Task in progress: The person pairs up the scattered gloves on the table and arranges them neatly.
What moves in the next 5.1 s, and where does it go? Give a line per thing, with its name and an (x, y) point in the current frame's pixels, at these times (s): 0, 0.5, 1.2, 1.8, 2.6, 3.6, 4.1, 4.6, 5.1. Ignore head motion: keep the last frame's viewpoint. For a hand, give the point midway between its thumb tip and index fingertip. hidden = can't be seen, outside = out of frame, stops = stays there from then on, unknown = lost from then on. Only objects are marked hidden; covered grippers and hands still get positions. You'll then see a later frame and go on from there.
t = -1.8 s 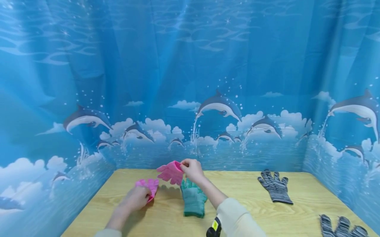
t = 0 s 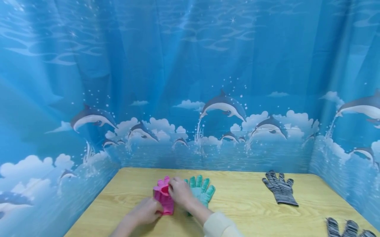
pink glove: (166, 205) (165, 207) (162, 212) hidden hidden hidden hidden hidden hidden
pink glove: (164, 189) (164, 192) (166, 193) (167, 194) (165, 196) stops
right hand: (169, 186) (168, 193) (164, 201) (166, 213) (169, 204) (175, 196) (177, 197) (179, 193) (179, 191)

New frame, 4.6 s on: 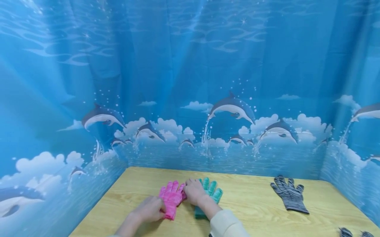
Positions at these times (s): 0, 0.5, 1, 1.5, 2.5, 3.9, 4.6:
left hand: (164, 217) (163, 218) (168, 219) (170, 219) (158, 198) (161, 194) (162, 197)
right hand: (184, 194) (185, 192) (181, 199) (176, 208) (169, 222) stops

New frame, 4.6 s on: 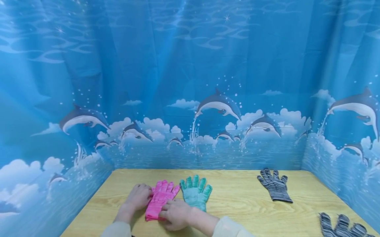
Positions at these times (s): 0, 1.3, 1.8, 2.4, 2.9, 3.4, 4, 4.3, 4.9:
left hand: (151, 199) (156, 194) (154, 193) (157, 192) (156, 192) (155, 191) stops

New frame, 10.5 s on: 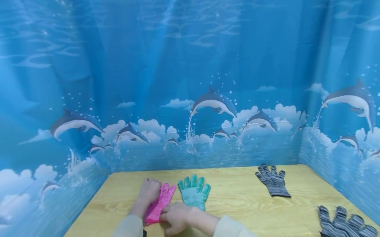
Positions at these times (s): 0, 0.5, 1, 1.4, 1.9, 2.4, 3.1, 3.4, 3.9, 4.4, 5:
left hand: (158, 191) (158, 217) (159, 222) (160, 222) (159, 222) (159, 222) (158, 221) (157, 222) (156, 221) (154, 222) (166, 207)
right hand: (162, 227) (169, 195) (165, 197) (165, 196) (163, 196) (162, 198) (161, 210) (159, 212) (157, 218) (160, 218) (179, 204)

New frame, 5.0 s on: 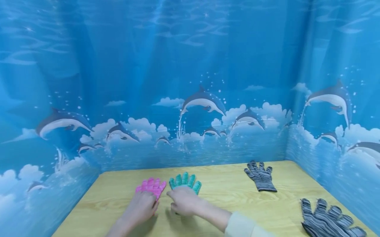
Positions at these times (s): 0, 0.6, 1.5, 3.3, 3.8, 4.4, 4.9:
gray striped knit glove: (261, 177) (261, 177) (261, 177) (255, 183) (246, 177) (229, 169) (229, 183)
gray striped knit glove: (327, 223) (327, 223) (327, 223) (327, 212) (309, 199) (286, 175) (274, 164)
left hand: (156, 204) (200, 183) (255, 188) (246, 190) (234, 175) (220, 165) (221, 187)
right hand: (169, 201) (236, 182) (303, 220) (308, 222) (304, 200) (288, 176) (274, 164)

